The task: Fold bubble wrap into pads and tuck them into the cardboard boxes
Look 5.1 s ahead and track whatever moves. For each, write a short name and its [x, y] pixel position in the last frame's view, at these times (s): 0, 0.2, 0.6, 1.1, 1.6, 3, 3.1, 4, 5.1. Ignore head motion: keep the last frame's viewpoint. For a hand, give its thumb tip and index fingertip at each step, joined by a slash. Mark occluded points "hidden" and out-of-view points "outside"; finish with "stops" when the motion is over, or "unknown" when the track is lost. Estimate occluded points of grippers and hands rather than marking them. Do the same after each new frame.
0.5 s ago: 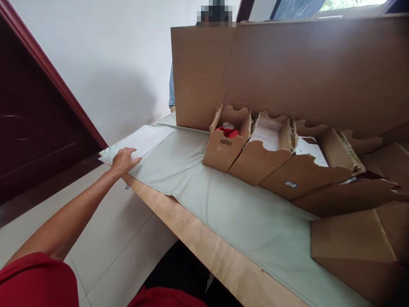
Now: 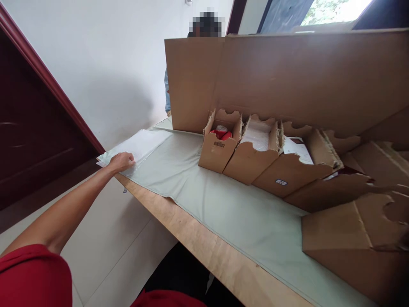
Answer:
bubble wrap sheet: [138, 148] [139, 151] [204, 214] [251, 269] outside [254, 284] [254, 266] [234, 241] [229, 248]
left hand: [134, 163]/[133, 162] [139, 158]/[137, 159] [231, 235]/[220, 235] [215, 264]/[204, 255] [222, 277]/[217, 271] [240, 234]/[222, 239] [239, 219]/[224, 223] [233, 243]/[238, 226] [247, 222]/[248, 203]

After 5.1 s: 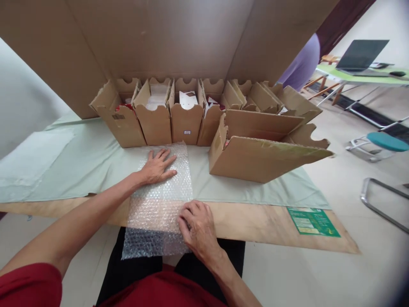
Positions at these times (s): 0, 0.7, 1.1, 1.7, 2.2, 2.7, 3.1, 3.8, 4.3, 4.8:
bubble wrap sheet: [160, 198] [160, 198] [160, 198] [160, 198] [160, 198] [160, 198] [159, 199] [197, 210] [161, 200] [157, 200]
left hand: [175, 171]/[175, 157] [165, 186]/[170, 172] [144, 220]/[149, 203] [142, 214]/[147, 198] [168, 194]/[170, 177] [148, 190]/[150, 177] [129, 187]/[129, 175] [154, 173]/[152, 172] [108, 196]/[107, 179] [100, 206]/[106, 197]
right hand: [179, 217]/[178, 220] [174, 224]/[170, 219] [202, 253]/[198, 258] [197, 269]/[195, 281] [163, 163]/[161, 155] [199, 261]/[193, 256] [165, 250]/[162, 248] [240, 243]/[238, 238] [213, 213]/[219, 194] [219, 213]/[217, 201]

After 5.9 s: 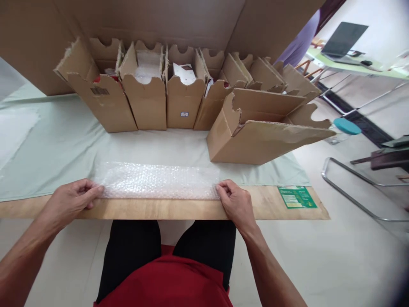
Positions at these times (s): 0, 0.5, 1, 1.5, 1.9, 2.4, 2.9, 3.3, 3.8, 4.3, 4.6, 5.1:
bubble wrap sheet: [158, 182] [166, 181] [161, 181] [163, 182] [167, 182] [163, 182] [164, 183] [165, 193] [180, 189] [181, 194] [175, 169] [173, 167]
left hand: [106, 187]/[97, 195] [105, 184]/[101, 192] [141, 191]/[142, 177] [143, 194]/[144, 178] [130, 185]/[131, 172] [109, 175]/[102, 182] [108, 177]/[102, 181] [107, 175]/[103, 181] [174, 127]/[175, 126] [150, 219]/[176, 199] [162, 195]/[163, 177] [162, 188]/[160, 172]
right hand: [220, 185]/[219, 189] [218, 179]/[220, 187] [221, 184]/[222, 190] [182, 196]/[177, 183] [209, 178]/[204, 171] [203, 176]/[206, 176] [208, 178]/[208, 181] [214, 193]/[214, 197] [188, 238]/[180, 216] [191, 233]/[181, 220] [199, 196]/[188, 185] [186, 197]/[184, 179]

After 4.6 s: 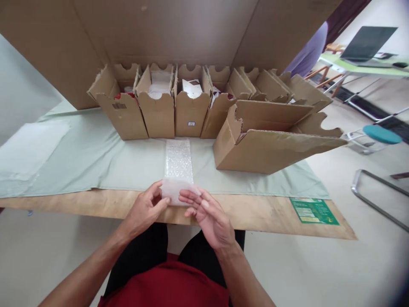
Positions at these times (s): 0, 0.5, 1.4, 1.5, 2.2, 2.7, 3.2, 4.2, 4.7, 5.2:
bubble wrap sheet: [178, 175] [177, 173] [175, 181] [175, 181] [174, 180] [174, 182] [170, 203] [348, 167] [289, 132] [278, 140]
left hand: [165, 199]/[167, 182] [166, 192]/[165, 177] [164, 206]/[167, 204] [165, 202]/[167, 199] [167, 200]/[169, 191] [164, 182]/[163, 176] [167, 203]/[164, 187] [250, 169]/[269, 129] [252, 148]/[260, 153] [253, 146]/[266, 142]
right hand: [199, 200]/[190, 190] [187, 201]/[187, 184] [186, 207]/[181, 193] [188, 201]/[182, 190] [185, 199]/[178, 192] [181, 202]/[177, 189] [184, 205]/[175, 203] [358, 175]/[352, 173] [302, 131]/[302, 131] [281, 132]/[285, 130]

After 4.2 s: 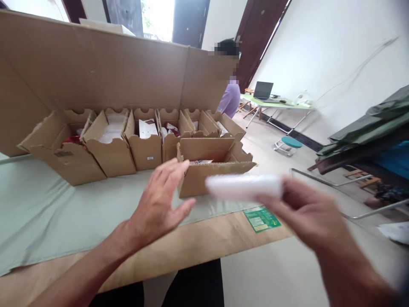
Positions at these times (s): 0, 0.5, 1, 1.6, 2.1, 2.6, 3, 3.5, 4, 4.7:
cardboard box of snack packets: [212, 168] [211, 165] [210, 166] [210, 169] [170, 209] [207, 242] [131, 214] [138, 208] outside outside
bubble wrap sheet: [244, 188] [223, 157] [218, 164] [218, 161] [181, 185] [202, 217] [142, 193] [143, 188] outside hidden
left hand: [190, 199]/[193, 166] [194, 177]/[201, 180] [194, 175]/[202, 171] [194, 185]/[176, 161] [138, 245]/[132, 221] [150, 291]/[137, 236] [96, 260]/[91, 238] [106, 256]/[89, 230] outside outside
right hand: [248, 194]/[248, 191] [230, 155]/[230, 155] [218, 157]/[220, 155] [230, 175]/[228, 166] [197, 218]/[196, 212] [219, 255]/[218, 242] [158, 218]/[163, 199] [157, 222]/[164, 204] [10, 220]/[39, 183] [32, 271]/[13, 259]

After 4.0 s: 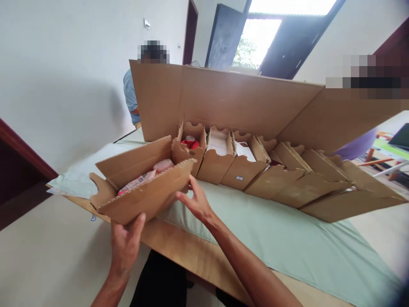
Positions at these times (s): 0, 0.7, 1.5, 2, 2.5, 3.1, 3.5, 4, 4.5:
cardboard box of snack packets: [147, 186] [150, 164] [157, 147] stops
left hand: [144, 211]/[134, 201] [131, 164]/[131, 159] [149, 164]/[150, 154] [174, 158]/[181, 146] [178, 154]/[179, 153] [213, 159]/[218, 152] [209, 160]/[208, 161] [246, 168]/[251, 162] [244, 170]/[241, 171]
right hand: [176, 193]/[180, 173] [155, 229]/[149, 214] unknown

